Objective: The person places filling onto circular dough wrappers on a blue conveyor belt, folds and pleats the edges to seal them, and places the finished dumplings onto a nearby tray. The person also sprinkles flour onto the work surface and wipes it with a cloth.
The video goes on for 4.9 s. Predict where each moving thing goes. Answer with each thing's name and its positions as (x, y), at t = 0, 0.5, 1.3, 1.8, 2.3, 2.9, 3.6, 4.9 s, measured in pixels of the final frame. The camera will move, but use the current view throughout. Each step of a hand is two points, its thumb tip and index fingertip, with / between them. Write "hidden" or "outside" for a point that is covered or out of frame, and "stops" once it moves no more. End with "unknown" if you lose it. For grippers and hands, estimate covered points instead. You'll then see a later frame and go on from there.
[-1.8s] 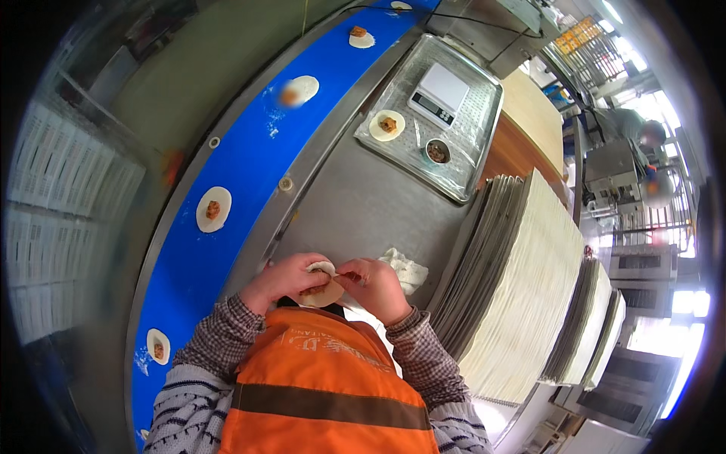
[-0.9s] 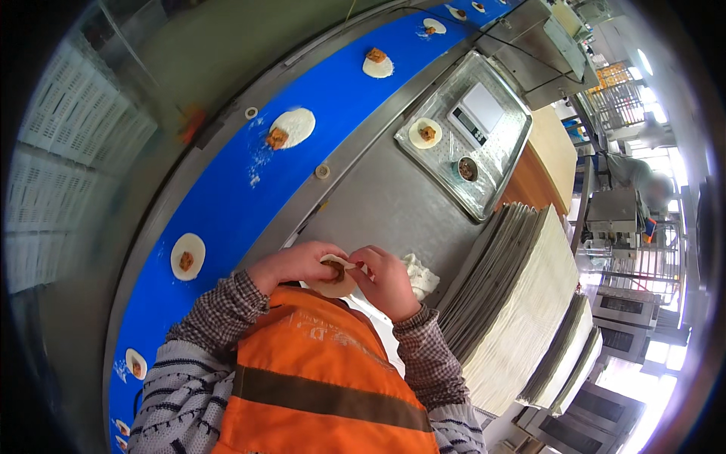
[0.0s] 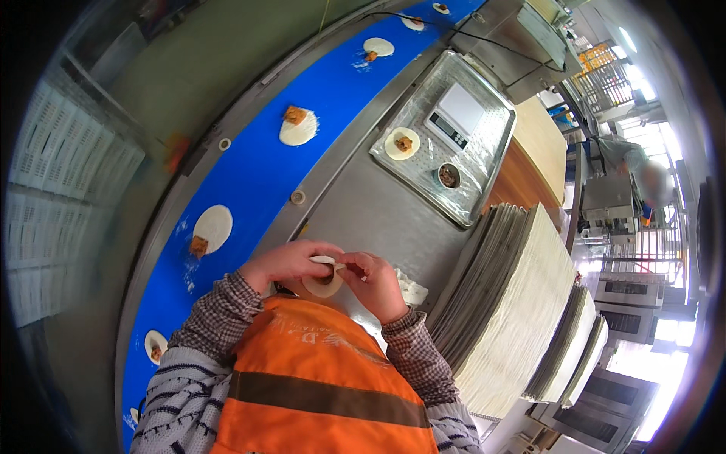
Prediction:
white dough dumpling with filling: (323, 276) (333, 259) (345, 256) (351, 256) (360, 240) (368, 243) (383, 228) (391, 210)
left hand: (332, 271)/(342, 262) (336, 263)/(345, 256) (350, 259)/(357, 249) (349, 256)/(360, 253) (350, 219)/(362, 226) (373, 228)/(374, 235) (395, 206)/(395, 220) (400, 183)/(403, 208)
right hand: (343, 272)/(345, 260) (351, 265)/(354, 251) (357, 262)/(359, 252) (365, 264)/(366, 251) (374, 252)/(379, 246) (381, 252)/(385, 239) (393, 238)/(396, 229) (402, 222)/(402, 209)

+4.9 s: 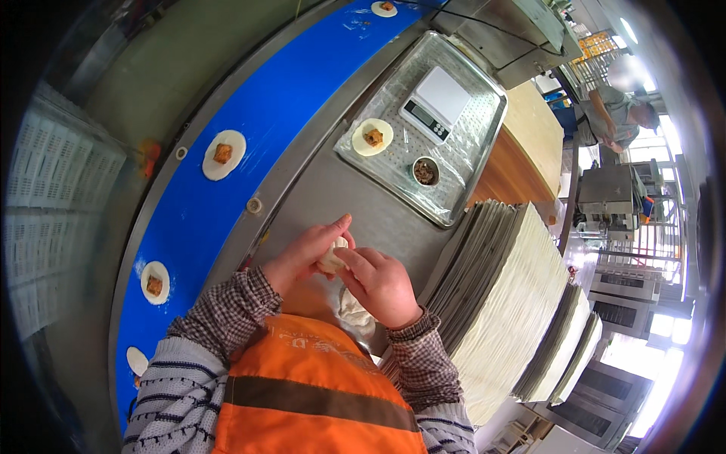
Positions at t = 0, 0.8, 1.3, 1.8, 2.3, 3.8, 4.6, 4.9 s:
white dough dumpling with filling: (332, 255) (358, 217) (372, 200) (380, 197) (379, 197) (402, 198) (498, 259) (539, 225)
left hand: (346, 216)/(350, 247) (356, 181)/(371, 206) (371, 166)/(385, 189) (380, 160)/(393, 185) (378, 162)/(391, 185) (406, 157)/(419, 188) (466, 212)/(473, 211) (413, 202)/(428, 222)
right hand: (345, 273)/(342, 259) (431, 180)/(434, 177) (435, 172)/(435, 170) (441, 169)/(440, 170) (434, 164)/(436, 167) (425, 208)/(427, 194) (496, 274)/(517, 251) (536, 230)/(550, 222)

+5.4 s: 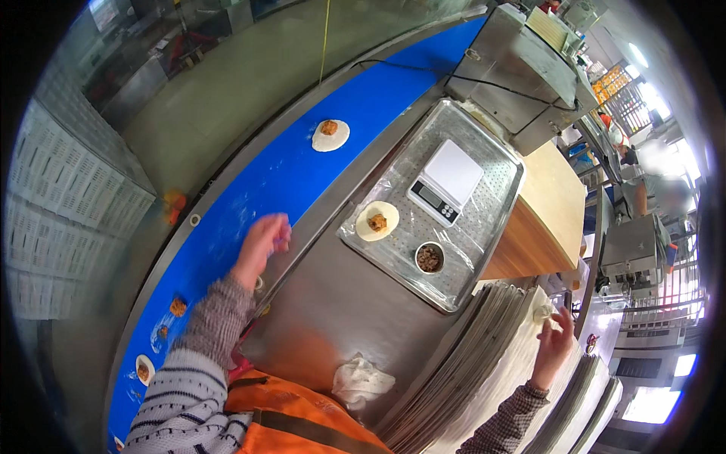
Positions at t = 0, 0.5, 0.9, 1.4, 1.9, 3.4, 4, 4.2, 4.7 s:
white dough dumpling with filling: (330, 135) (296, 164) (270, 190) (226, 242) (253, 269) (278, 331) (226, 342) (190, 347) (190, 378)
left hand: (279, 218)/(287, 222) (296, 152)/(284, 162) (282, 190)/(267, 180) (219, 229)/(224, 226) (232, 256)/(244, 250) (282, 327)/(291, 310) (223, 321)/(222, 326) (182, 332)/(189, 325) (189, 348)/(192, 337)
right hand: (545, 324)/(562, 307) (452, 340)/(457, 326) (398, 292)/(402, 277) (437, 270)/(445, 268) (459, 271)/(470, 268) (300, 319)/(297, 311) (205, 321)/(211, 322) (174, 326)/(176, 321) (169, 370)/(166, 363)

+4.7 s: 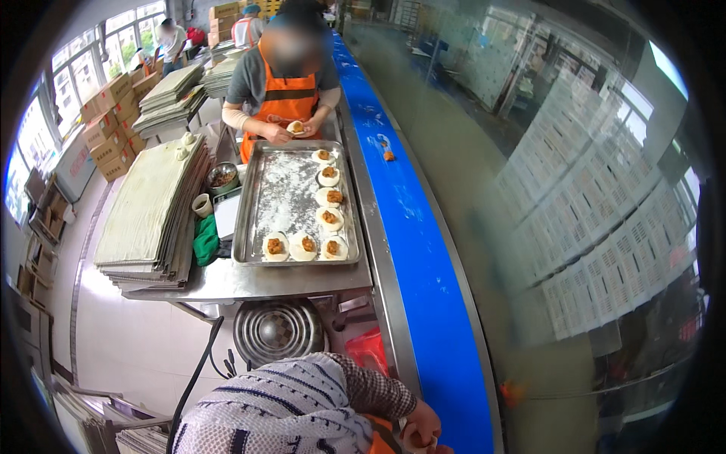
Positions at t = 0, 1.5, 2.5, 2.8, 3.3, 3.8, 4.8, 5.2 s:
white dough dumpling with filling: (408, 438) outside outside outside outside outside outside outside
left hand: (422, 440)/(423, 441) outside outside outside outside outside outside outside
right hand: (433, 448)/(438, 445) outside outside outside outside outside outside outside

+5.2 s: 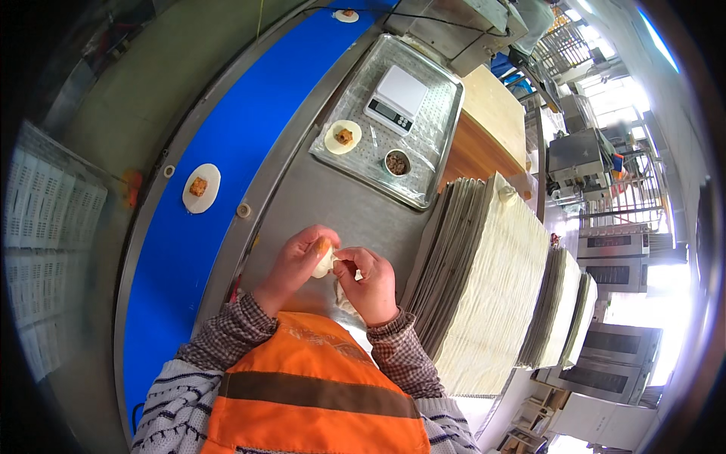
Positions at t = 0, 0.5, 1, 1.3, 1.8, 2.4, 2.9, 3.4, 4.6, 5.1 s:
white dough dumpling with filling: (322, 261) (327, 269) (357, 266) (318, 252) (326, 239) (348, 217) (336, 220) (352, 209) (451, 269) (519, 212)
left hand: (322, 236)/(336, 245) (327, 230)/(339, 258) (350, 231)/(361, 253) (306, 220)/(326, 240) (311, 212)/(330, 226) (338, 187)/(356, 204) (324, 193)/(341, 208) (341, 182)/(357, 199) (446, 221)/(459, 236) (271, 189)/(286, 204)
right hand: (336, 266)/(340, 255) (340, 285)/(343, 269) (360, 282)/(365, 275) (407, 190)/(409, 187) (391, 166)/(394, 163) (403, 158)/(402, 158) (393, 175)/(396, 173) (396, 170)/(394, 170) (439, 279)/(464, 248) (516, 211)/(525, 203)

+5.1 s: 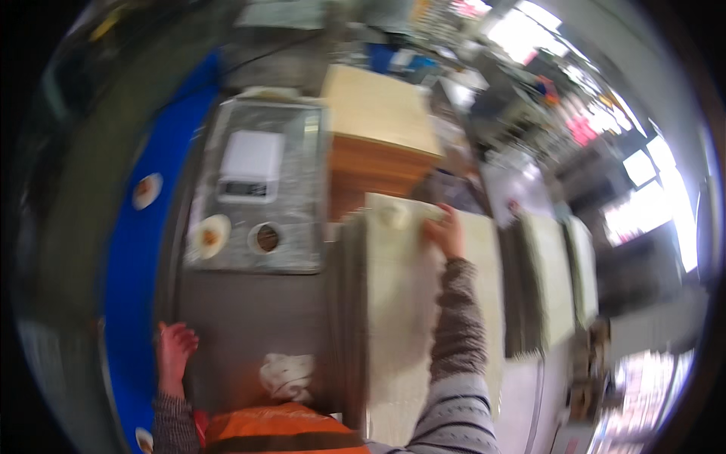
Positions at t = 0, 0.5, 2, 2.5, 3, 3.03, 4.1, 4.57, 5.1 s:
white dough dumpling with filling: (147, 190) (139, 226) (150, 388) (174, 403) (182, 393) (183, 393) (197, 418) (197, 409) (198, 409)
left hand: (167, 317)/(188, 322) (136, 230)/(131, 241) (188, 367)/(187, 347) (215, 380)/(221, 366) (216, 371)/(222, 354) (218, 372)/(223, 354) (230, 390)/(239, 380) (227, 379)/(233, 365) (226, 380)/(237, 368)
right hand: (432, 222)/(440, 207) (459, 272)/(471, 249) (191, 361)/(191, 356) (219, 373)/(219, 367) (228, 373)/(227, 363) (228, 374)/(227, 364) (236, 387)/(236, 378) (236, 386)/(236, 376) (239, 385)/(242, 378)

